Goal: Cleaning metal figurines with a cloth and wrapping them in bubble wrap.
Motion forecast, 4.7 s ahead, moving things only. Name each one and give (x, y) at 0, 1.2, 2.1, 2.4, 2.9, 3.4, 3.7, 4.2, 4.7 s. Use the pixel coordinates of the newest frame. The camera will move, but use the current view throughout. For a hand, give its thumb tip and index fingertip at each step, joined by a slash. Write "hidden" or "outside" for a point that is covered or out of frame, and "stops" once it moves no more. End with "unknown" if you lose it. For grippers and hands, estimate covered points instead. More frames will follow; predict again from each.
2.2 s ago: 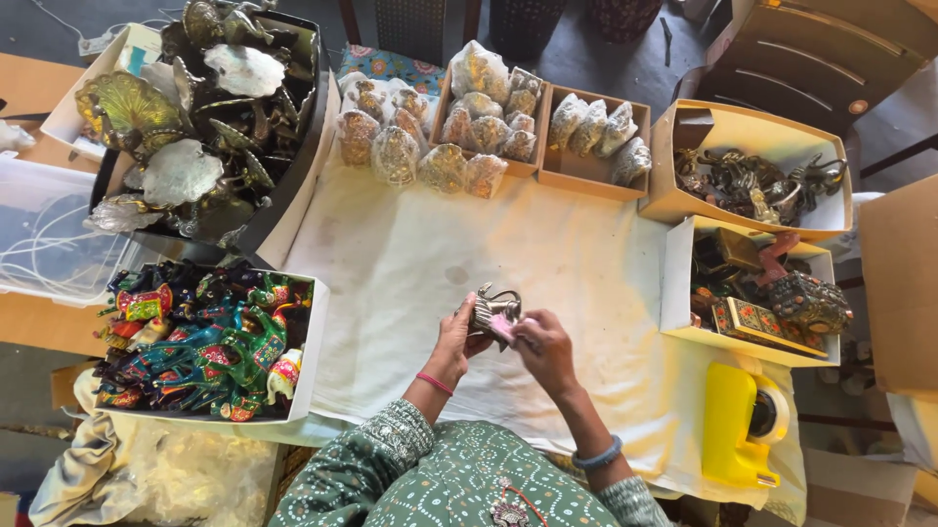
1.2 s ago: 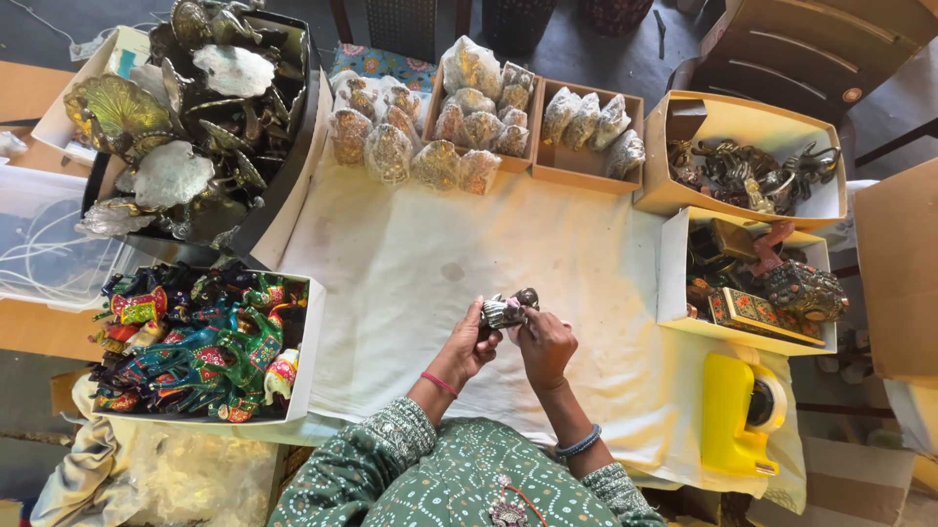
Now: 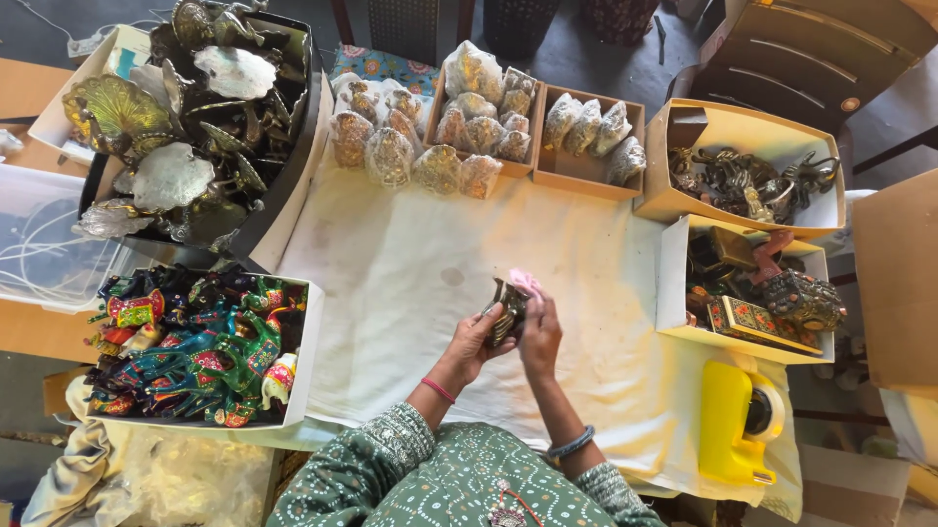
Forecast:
striped metal animal figurine: (507, 310) (484, 312) (480, 312) (486, 314) (484, 316) (495, 309) (491, 314) stops
pink cloth: (525, 287) (537, 311) (497, 331) (490, 313) (517, 313) (522, 340) (498, 308) (508, 333) (503, 317)
left hand: (497, 305)/(508, 313) (455, 296)/(482, 313) (457, 298)/(482, 311) (471, 301)/(490, 312) (458, 299)/(484, 315) (509, 326)/(495, 316) (502, 329)/(488, 313) (502, 325)/(481, 321) (489, 325)/(486, 301)
right hand: (533, 301)/(532, 290) (546, 299)/(550, 298) (494, 345)/(496, 330) (488, 329)/(490, 312) (504, 325)/(507, 312) (527, 310)/(528, 306) (495, 323)/(497, 306) (507, 324)/(507, 309) (493, 302)/(501, 292)

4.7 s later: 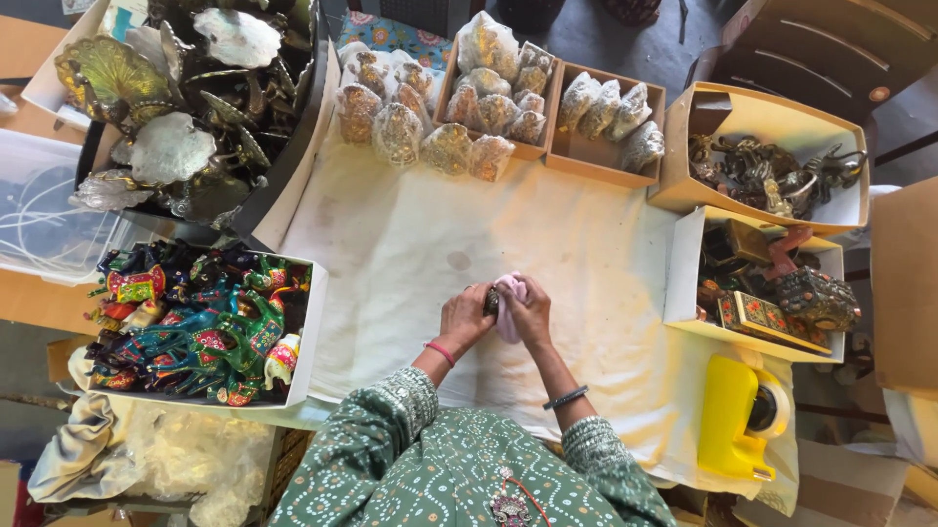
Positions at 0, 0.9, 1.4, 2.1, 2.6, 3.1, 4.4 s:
pink cloth: (509, 303) (516, 317) (517, 330) (519, 316) (504, 332) (515, 300) (511, 314)
left hand: (494, 310)/(492, 286) (496, 311)/(500, 280) (503, 318)/(508, 290) (496, 330)/(500, 307) (492, 323)/(495, 305) (495, 319)/(492, 306) (502, 325)/(500, 315)
right hand: (499, 287)/(508, 277) (525, 290)/(523, 280) (520, 333)/(520, 314) (519, 284)/(514, 290) (523, 311)/(527, 299) (512, 299)/(521, 280) (511, 332)/(499, 322)

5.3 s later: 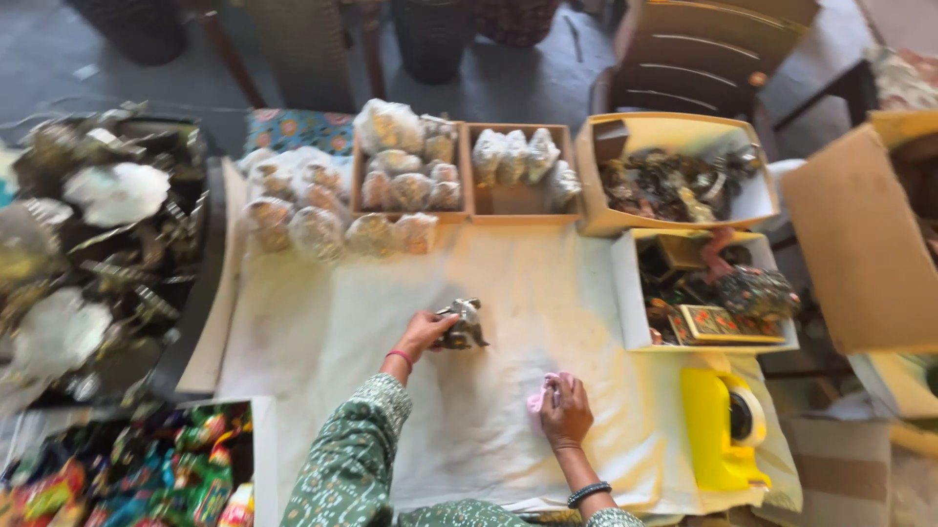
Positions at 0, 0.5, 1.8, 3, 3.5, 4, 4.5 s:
striped metal animal figurine: (462, 324) (436, 341) stops
pink cloth: (542, 395) (543, 401) (551, 341) (575, 318) (561, 335) (568, 323) (562, 342)
left hand: (456, 315)/(453, 329) (411, 358)/(405, 350) outside outside outside outside outside
right hand: (550, 386)/(550, 377) (545, 391)/(545, 381) (538, 352)/(557, 327) (562, 319)/(578, 297) (545, 340)/(564, 312) (557, 331)/(571, 310) (545, 347)/(564, 318)

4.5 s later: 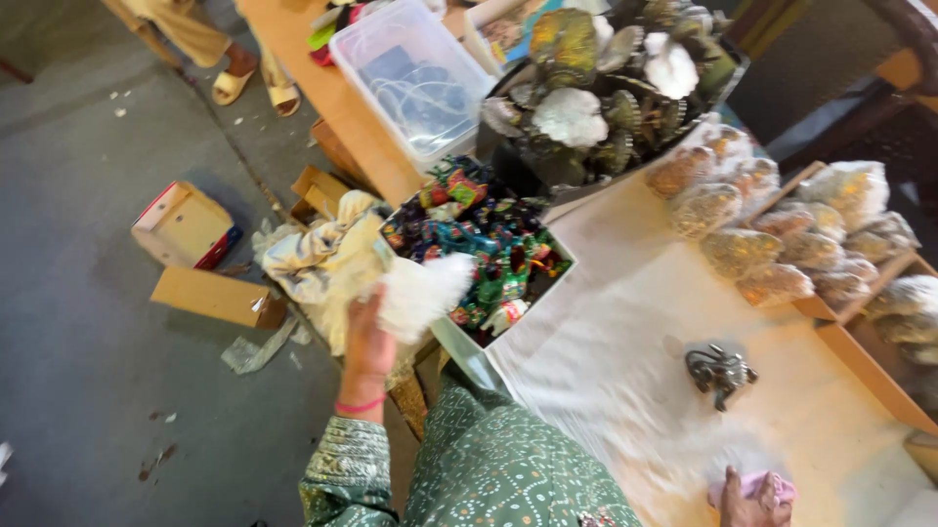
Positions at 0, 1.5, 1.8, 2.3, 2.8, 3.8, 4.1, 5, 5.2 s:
pink cloth: (761, 487) (737, 498) stops
bubble wrap sheet: (421, 293) (671, 395) (707, 397) (672, 401) (687, 390) (684, 420) (676, 425) (668, 398) (669, 400)
left hand: (382, 290)/(398, 283) (597, 296)/(612, 309) (676, 393)/(649, 345) (646, 350)/(659, 344) (673, 376)/(688, 376) (659, 340)/(677, 358) (672, 378)/(680, 383) (656, 367)/(681, 333) (670, 405)/(711, 377)
right hand: (726, 470)/(770, 475) (717, 453)/(711, 449) (727, 455)/(733, 454) (718, 476)/(721, 471) (661, 404)/(685, 397) (737, 458)/(735, 450) (736, 446)/(725, 452) (709, 452)/(737, 433) (727, 423)/(740, 396)

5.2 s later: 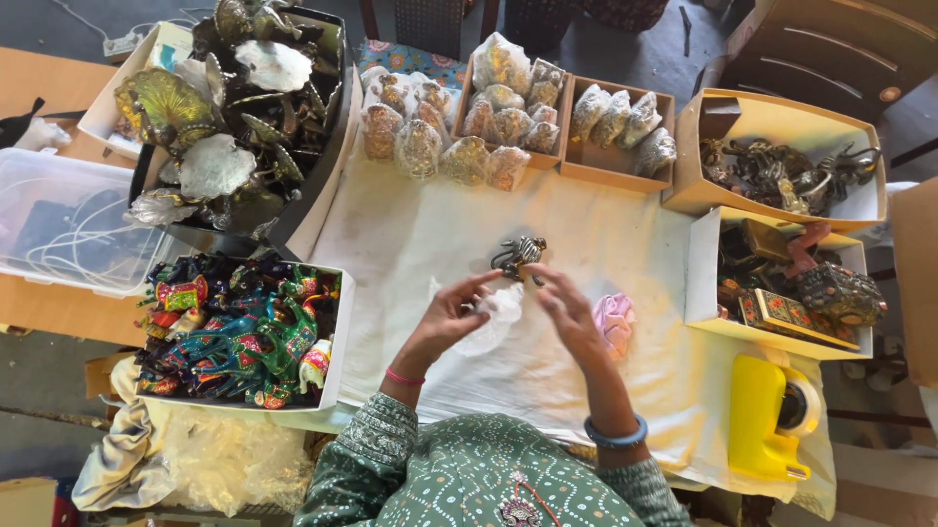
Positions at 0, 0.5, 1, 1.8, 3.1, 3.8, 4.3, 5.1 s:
striped metal animal figurine: (519, 256) (519, 256) (519, 256) (519, 256) (519, 256) (517, 253) (520, 258) (506, 287)
bubble wrap sheet: (487, 315) (508, 334) (507, 322) (516, 314) (521, 260) (521, 261) (517, 265) (522, 288)
left hand: (490, 318)/(500, 273) (497, 310)/(498, 312) (472, 289)/(475, 292) (457, 301)/(454, 277) (492, 297)/(461, 257) (520, 292)/(500, 245) (523, 295)/(503, 243) (479, 261)/(501, 277)
right hand: (536, 295)/(533, 268) (526, 302)/(529, 296) (547, 292)/(542, 282) (588, 296)/(583, 293) (576, 226)/(584, 217) (523, 247)/(524, 226) (547, 271)/(525, 232) (544, 270)/(541, 279)

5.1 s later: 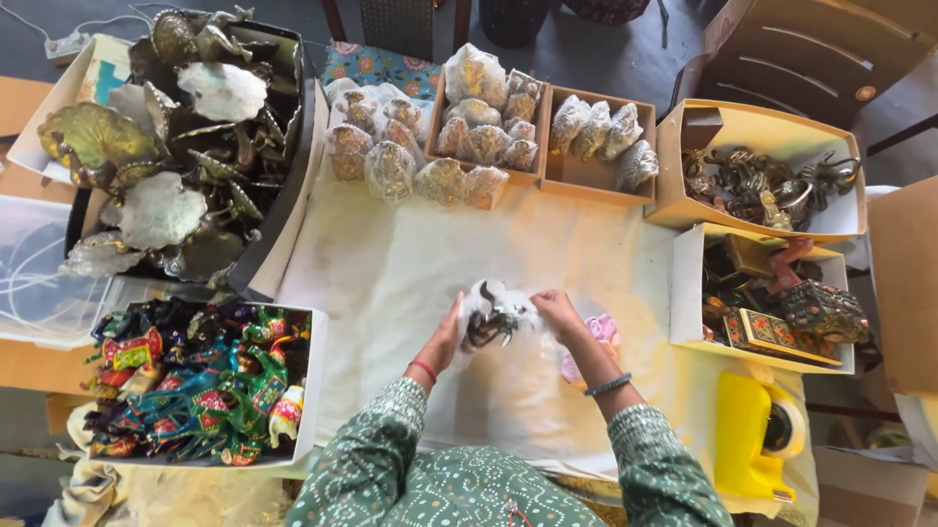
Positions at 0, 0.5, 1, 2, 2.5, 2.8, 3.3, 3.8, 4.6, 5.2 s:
striped metal animal figurine: (490, 318) (502, 312) (502, 312) (505, 309) (501, 309) (503, 303) (504, 308) (499, 309) (498, 303) (493, 301)
bubble wrap sheet: (506, 316) (505, 316) (503, 323) (500, 301) (493, 295) (490, 294) (494, 296) (475, 298) stops
left hand: (460, 294)/(484, 306) (453, 335)/(441, 328) (448, 358)/(447, 364) (489, 306)/(498, 302) (484, 322)/(481, 312) (495, 354)/(496, 323) (492, 348)/(497, 323) (485, 347)/(491, 330) (481, 352)/(495, 322) (479, 352)/(493, 316)
right hand: (529, 296)/(526, 304) (588, 317)/(592, 312) (558, 342)/(560, 343) (513, 363)/(538, 326) (504, 322)/(509, 297) (508, 319)/(515, 294) (529, 286)/(544, 274) (500, 338)/(492, 313) (497, 263)/(501, 262) (506, 265)/(500, 247)

